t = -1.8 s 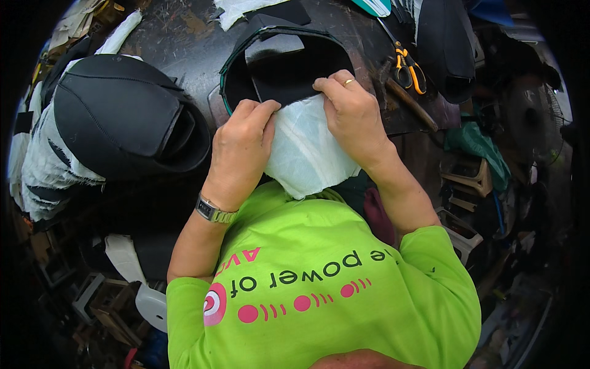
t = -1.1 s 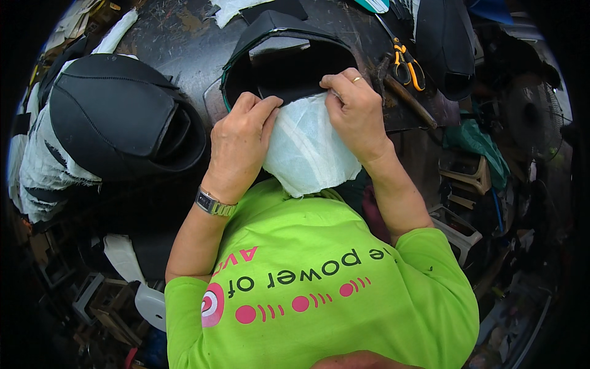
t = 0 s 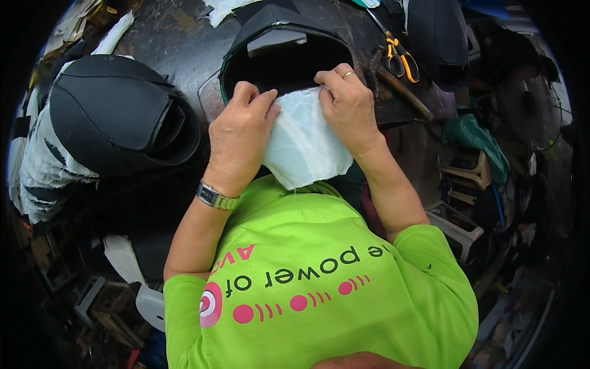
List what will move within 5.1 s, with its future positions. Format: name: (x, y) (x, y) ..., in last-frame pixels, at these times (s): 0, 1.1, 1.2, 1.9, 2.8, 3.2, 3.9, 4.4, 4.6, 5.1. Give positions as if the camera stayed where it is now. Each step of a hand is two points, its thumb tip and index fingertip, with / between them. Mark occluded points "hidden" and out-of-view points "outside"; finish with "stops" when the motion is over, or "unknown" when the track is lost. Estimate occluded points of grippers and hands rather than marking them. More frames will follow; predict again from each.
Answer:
black shoe upper with white lining: (289, 89) (201, 99) (197, 97) (225, 64) (277, 83) (270, 87) (278, 84) stops
left hand: (272, 112)/(271, 93) (168, 87)/(210, 33) (159, 92)/(203, 31) (267, 87)/(264, 47) (299, 140)/(297, 91) (301, 147)/(300, 95) (303, 147)/(310, 100) (306, 147)/(312, 102) (305, 147)/(311, 102) (303, 150)/(313, 108)
right hand: (324, 88)/(319, 75) (220, 202)/(212, 140) (217, 207)/(202, 152) (274, 147)/(284, 52) (337, 96)/(323, 86) (321, 70)/(319, 62) (316, 81)/(319, 72) (319, 88)/(311, 74) (314, 85)/(310, 76) (314, 88)/(311, 82)

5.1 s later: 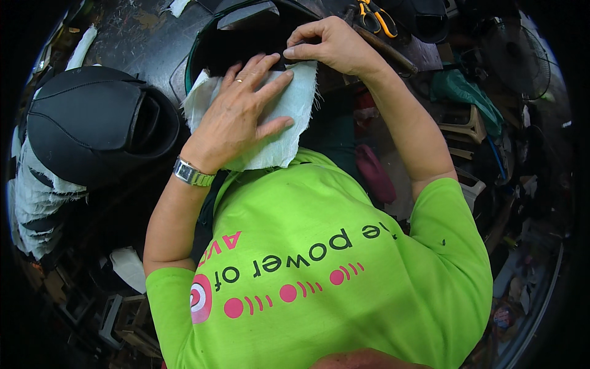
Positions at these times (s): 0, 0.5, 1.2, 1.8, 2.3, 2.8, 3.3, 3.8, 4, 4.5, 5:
black shoe upper with white lining: (249, 61) (253, 57) (259, 55) (257, 56) (259, 58) (258, 56) (256, 58) (256, 51) stops
left hand: (288, 119)/(291, 75) (285, 62)/(278, 51) (294, 66)/(282, 61) (286, 59)/(278, 54) (281, 55)/(276, 42) (287, 61)/(279, 56) (279, 63)/(277, 57) (293, 68)/(283, 62) (290, 64)/(280, 60) (287, 60)/(277, 59) (283, 54)/(278, 49)
right hand: (289, 56)/(285, 51) (300, 64)/(289, 46) (295, 53)/(291, 47) stops

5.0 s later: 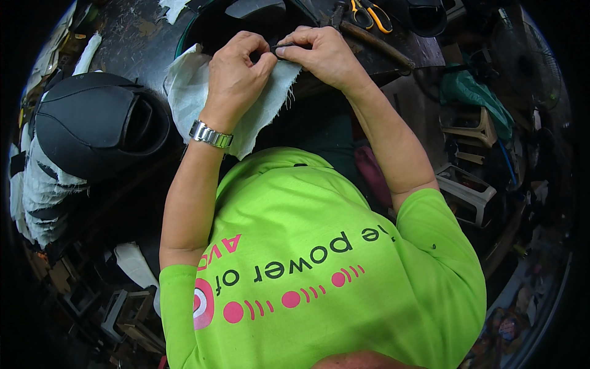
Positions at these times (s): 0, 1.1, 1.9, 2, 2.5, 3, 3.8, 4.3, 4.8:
black shoe upper with white lining: (245, 51) (253, 55) (255, 62) (256, 62) (233, 55) (229, 63) (230, 61) (237, 53) (247, 35)
wooden-handled hammer: (372, 39) (372, 39) (372, 39) (372, 39) (359, 40) (300, 51) (309, 30) (362, 27) (379, 43)
left hand: (269, 55)/(265, 50) (273, 66)/(272, 53) (259, 93)/(265, 76) (265, 96)/(271, 74) (271, 87)/(266, 50) (273, 82)/(239, 30) (273, 78)/(240, 24) (182, 72)/(192, 67) (233, 88)/(237, 67)
right hand: (280, 52)/(279, 48) (297, 71)/(288, 56) (318, 112)/(292, 84) (316, 114)/(291, 85) (358, 42)/(354, 23) (286, 55)/(282, 39) (293, 40)/(293, 27) (340, 18)/outside (261, 85)/(256, 63)

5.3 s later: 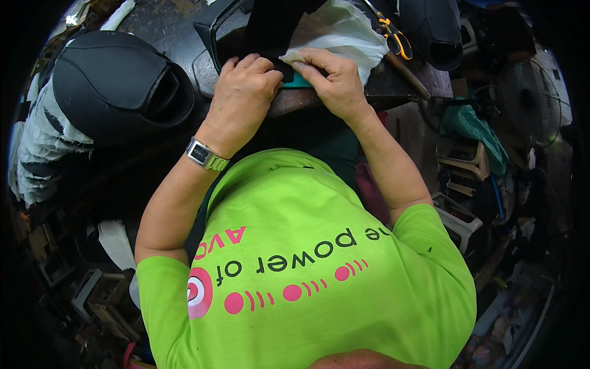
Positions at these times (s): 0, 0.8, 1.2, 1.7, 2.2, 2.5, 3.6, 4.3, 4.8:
black shoe upper with white lining: (286, 37) (292, 31) (290, 34) (291, 35) (291, 32) (288, 39) (292, 52) (292, 63) (286, 65)
wooden-handled hammer: (401, 68) (401, 68) (401, 68) (401, 68) (401, 68) (393, 63) (268, 65) (314, 66) (293, 29)
left hand: (274, 85)/(276, 77) (287, 71)/(279, 54) (266, 51)/(258, 51) (281, 69)/(272, 54) (253, 73)/(262, 51) (244, 2)/outside (214, 34)/outside (243, 13)/outside outside
right hand: (298, 67)/(292, 55) (301, 61)/(296, 51) (294, 76)/(284, 64) (295, 116)/(286, 104) (289, 101)/(284, 64) (389, 65)/(392, 50) (259, 82)/(256, 59) (308, 81)/(306, 52) (284, 43)/(280, 20)

